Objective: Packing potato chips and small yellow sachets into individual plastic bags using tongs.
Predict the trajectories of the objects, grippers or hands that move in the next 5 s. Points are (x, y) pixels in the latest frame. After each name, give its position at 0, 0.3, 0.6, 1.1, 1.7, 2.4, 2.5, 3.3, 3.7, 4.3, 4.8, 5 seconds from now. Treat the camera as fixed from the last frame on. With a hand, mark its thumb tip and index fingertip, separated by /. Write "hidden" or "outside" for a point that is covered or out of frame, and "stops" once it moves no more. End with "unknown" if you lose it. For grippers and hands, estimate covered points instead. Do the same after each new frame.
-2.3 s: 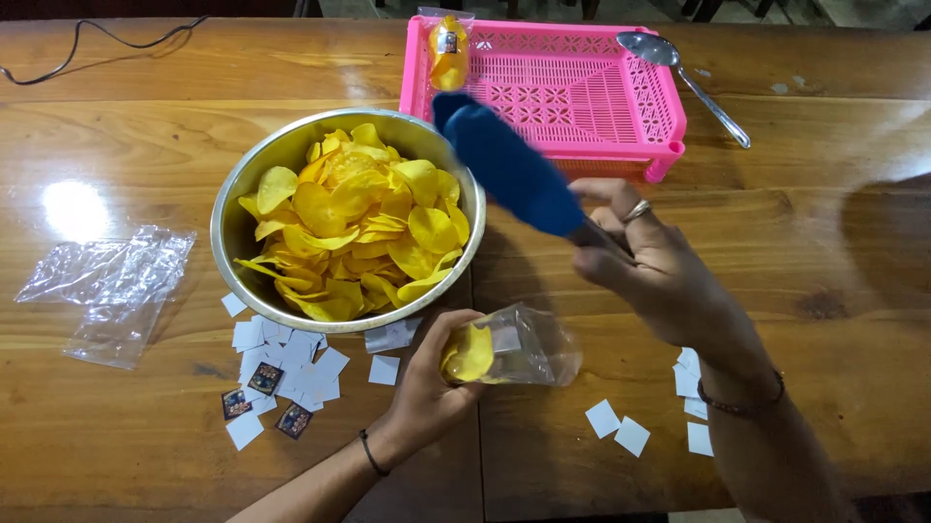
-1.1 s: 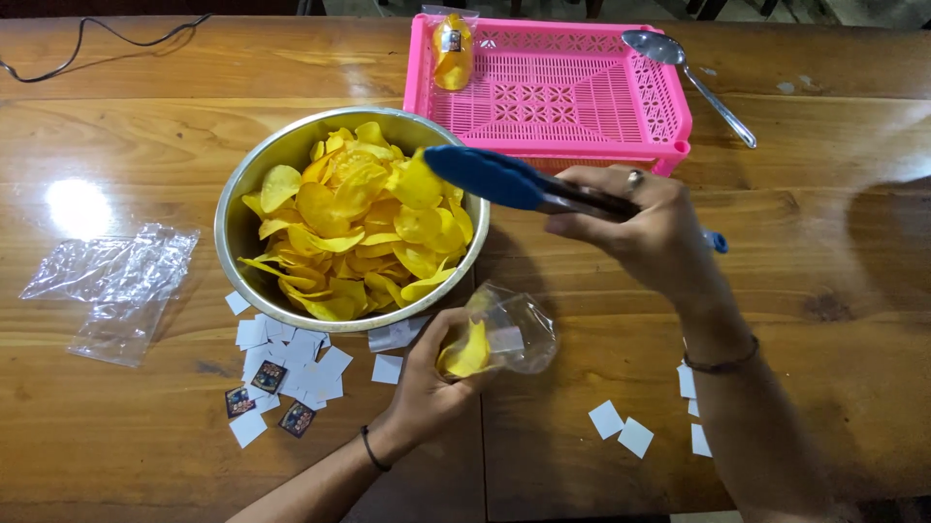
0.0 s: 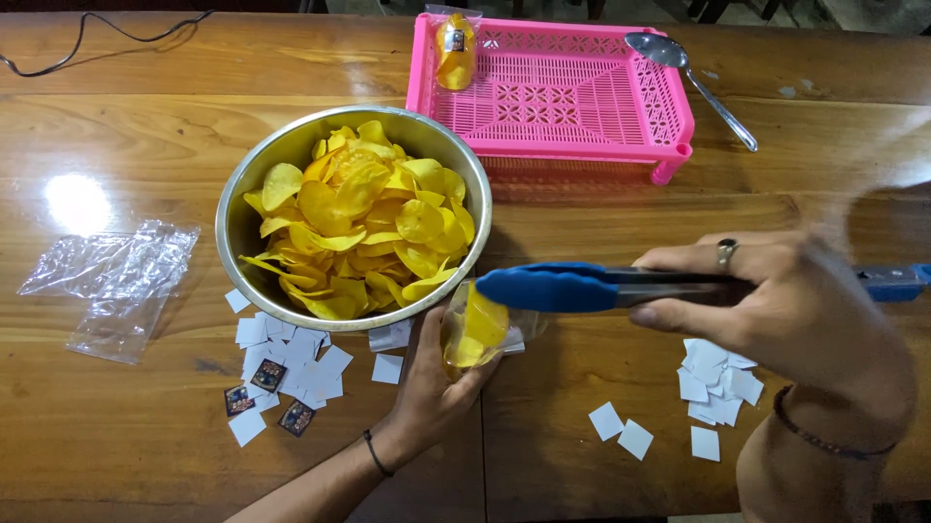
blue-tipped metal tongs: (698, 288) (691, 298) (684, 307) (691, 254) (683, 241) (610, 249) (610, 247) (615, 246) (597, 246) (607, 242) (599, 234) (604, 230)
small clear bag of chips: (484, 328) (473, 325) (469, 331) (438, 383) (472, 340) (498, 364) (496, 364) (495, 356) (494, 357) (492, 352) (487, 346) (487, 342)
yellow potato chip: (486, 314) (466, 317) hidden hidden hidden hidden hidden hidden hidden hidden hidden hidden
left hand: (495, 358)/(466, 313) (493, 348)/(473, 310) (498, 355)/(465, 297) (497, 406)/(481, 348) (504, 388)/(489, 325) (518, 412)/(506, 335) (515, 409)/(502, 332) (513, 400)/(499, 330) (511, 399)/(500, 330) (509, 394)/(499, 323) (507, 390)/(494, 321) (507, 387)/(497, 323)
right hand: (643, 319)/(638, 272) (601, 321)/(617, 276) (601, 337)/(606, 282) (654, 274)/(645, 230) (620, 258)/(624, 220) (525, 267)/(548, 215) (524, 266)/(544, 219) (516, 277)/(554, 204) (502, 283)/(536, 197) (518, 272)/(544, 192) (505, 269)/(531, 204) (515, 266)/(538, 192)

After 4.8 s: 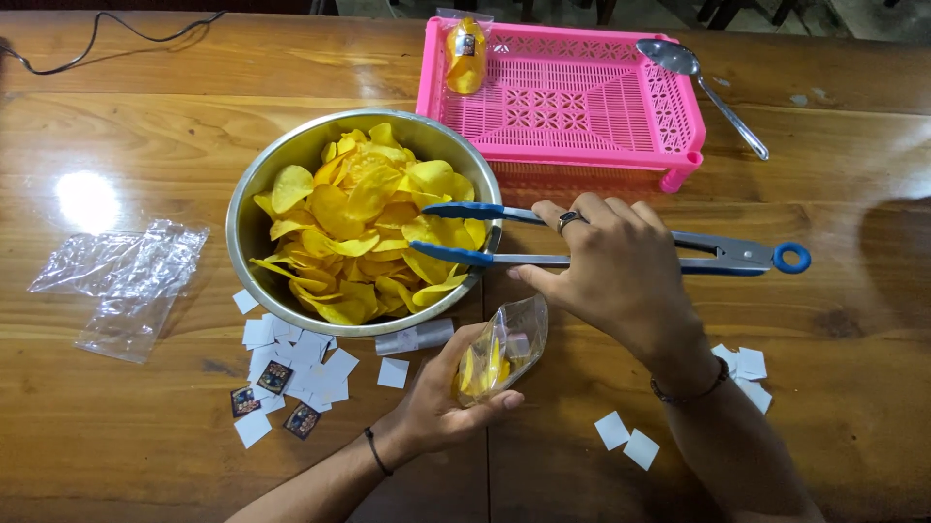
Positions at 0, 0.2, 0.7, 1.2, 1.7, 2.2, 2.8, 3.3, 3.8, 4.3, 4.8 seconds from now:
blue-tipped metal tongs: (611, 244) (616, 240) (652, 263) (769, 265) (743, 268) (705, 259) (739, 208) (660, 230) (655, 217) stops
small clear bag of chips: (496, 354) (496, 350) (482, 349) (499, 338) (499, 351) (487, 357) (464, 355) (466, 347) stops
yellow potato chip: hidden (434, 228) (471, 279) (566, 294) (554, 337) (502, 334) hidden hidden hidden hidden hidden
left hand: (515, 399)/(503, 329) (516, 396)/(506, 331) (510, 384)/(500, 332) (513, 378)/(490, 323) (508, 386)/(494, 320) (519, 384)/(502, 322) (505, 397)/(488, 331) (507, 384)/(497, 327) stops
right hand: (515, 277)/(543, 212) (526, 275)/(550, 201) (642, 313)/(598, 242) (761, 318)/(732, 219) (705, 350)/(688, 214) (643, 351)/(633, 207) (651, 301)/(674, 131) (617, 226)/(657, 217) (592, 197)/(703, 168) (590, 214)/(694, 158) (580, 232)/(577, 189)

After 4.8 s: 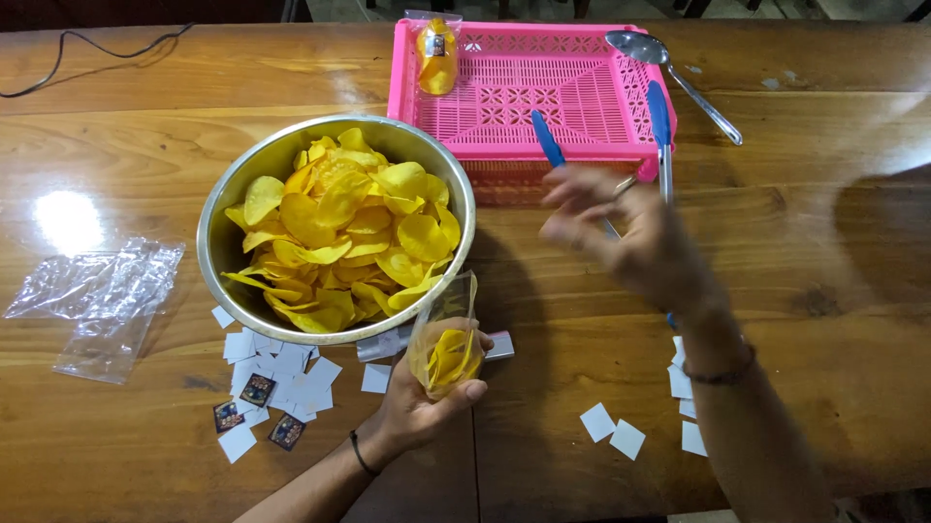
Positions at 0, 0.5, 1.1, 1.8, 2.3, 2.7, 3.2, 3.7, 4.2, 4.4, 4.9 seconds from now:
small clear bag of chips: (445, 344) (480, 348) (515, 339) (527, 358) stops
small square sticker label: (375, 378) (375, 378) (375, 378) (380, 381) (379, 382) (377, 395) (439, 358) (519, 311) (493, 342) (491, 352) (490, 355)
left hand: (479, 384)/(474, 328) (487, 374)/(492, 332) (391, 400)/(391, 380) (397, 409)/(399, 387) (395, 413)/(391, 401) (381, 407)/(378, 369) (395, 411)/(384, 406) (523, 337)/(530, 322) (499, 351)/(496, 343) (493, 356)/(497, 351) (490, 359)/(496, 355)
right hand: (547, 228)/(543, 185) (503, 306)/(507, 317) (530, 280)/(529, 277) (519, 322)/(511, 244) (525, 329)/(510, 247) (533, 321)/(511, 243) (531, 310)/(517, 225) (535, 324)/(505, 285) (502, 342)/(493, 336) (518, 352)/(497, 342) (506, 360)/(500, 354)

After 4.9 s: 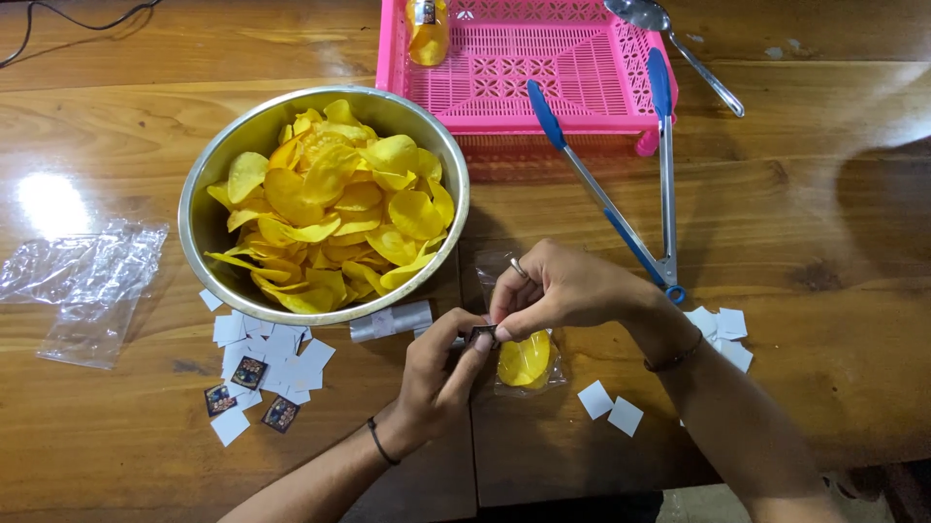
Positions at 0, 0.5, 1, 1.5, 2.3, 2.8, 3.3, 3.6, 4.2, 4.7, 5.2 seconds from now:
left hand: (485, 339)/(491, 334) (480, 329)/(482, 332) (483, 330)/(484, 334) (476, 326)/(477, 328) (479, 328)/(485, 327) (481, 337)/(486, 338) (484, 340)/(487, 335) (484, 341)/(487, 340) (491, 345)/(495, 345) (498, 349)/(491, 326) (474, 333)/(462, 324)
right hand: (501, 339)/(495, 333) (496, 333)/(490, 331) (498, 329)/(495, 335) (499, 325)/(491, 328) (501, 333)/(494, 336) (501, 340)/(494, 342) (505, 338)/(498, 338) (507, 344)/(500, 343) (509, 346)/(503, 347) (503, 341)/(496, 332) (503, 328)/(501, 315)

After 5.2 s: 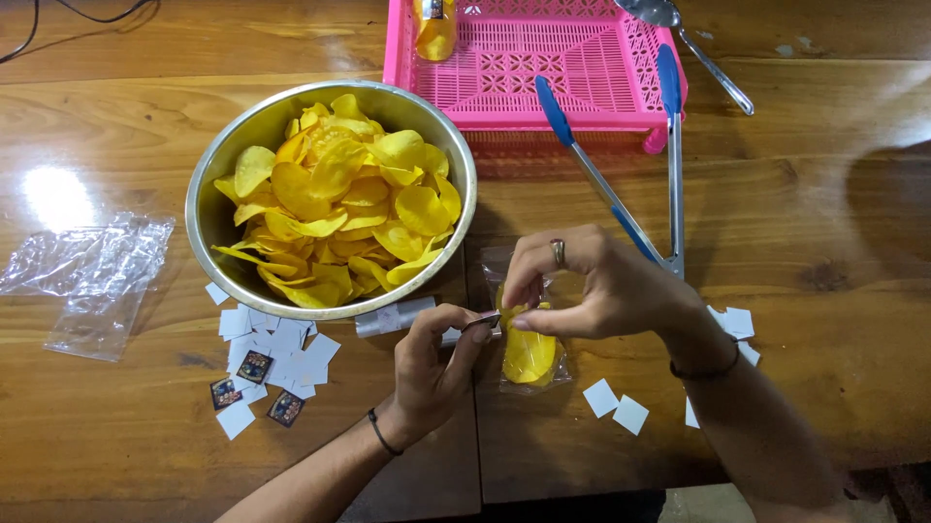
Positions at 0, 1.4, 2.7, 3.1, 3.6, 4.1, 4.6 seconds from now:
small square sticker label: (484, 320) (489, 320) hidden (541, 350) (537, 339) (534, 328) (536, 366)
white sticker backing paper: hidden (490, 295) hidden hidden hidden (585, 316) (585, 316)
left hand: (479, 330)/(467, 321) (489, 327)/(484, 318) (517, 370)/(504, 362) (528, 382)/(499, 391) (528, 383)/(493, 392) (510, 321)/(483, 333) (514, 337)/(507, 300)
right hand: (509, 325)/(508, 312) (501, 337)/(504, 285) (521, 344)/(551, 335) (487, 320)/(528, 322) (487, 322)/(513, 304) (527, 255)/(531, 229) (539, 312)/(540, 253)

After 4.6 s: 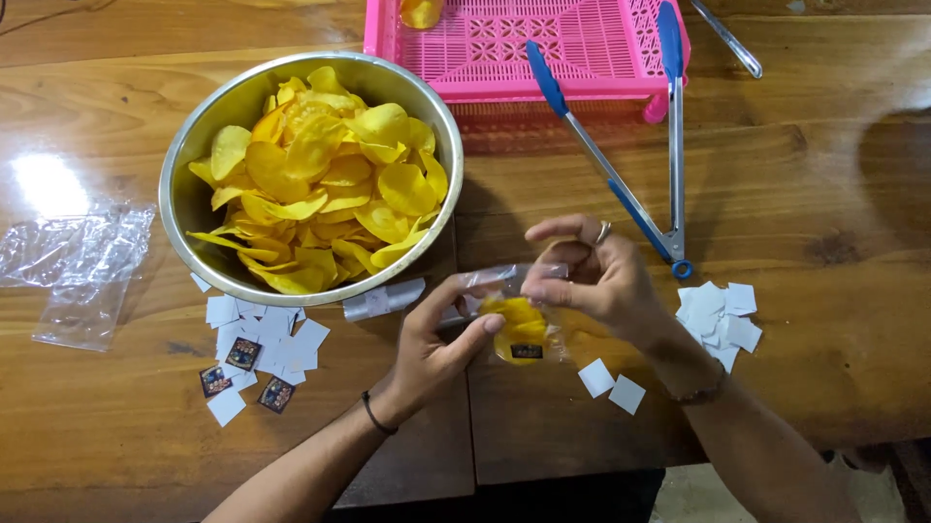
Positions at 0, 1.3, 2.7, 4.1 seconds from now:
small clear bag of chips: (516, 315) (501, 322) (508, 312) (496, 307)
small square sticker label: (527, 350) (511, 364) (518, 353) hidden
left hand: (504, 320)/(497, 282) (455, 295)/(456, 265) (515, 379)/(486, 244) (481, 306)/(491, 273)
right hand: (530, 293)/(530, 232) (539, 270)/(514, 270) (547, 266)/(529, 240) (532, 302)/(526, 222)

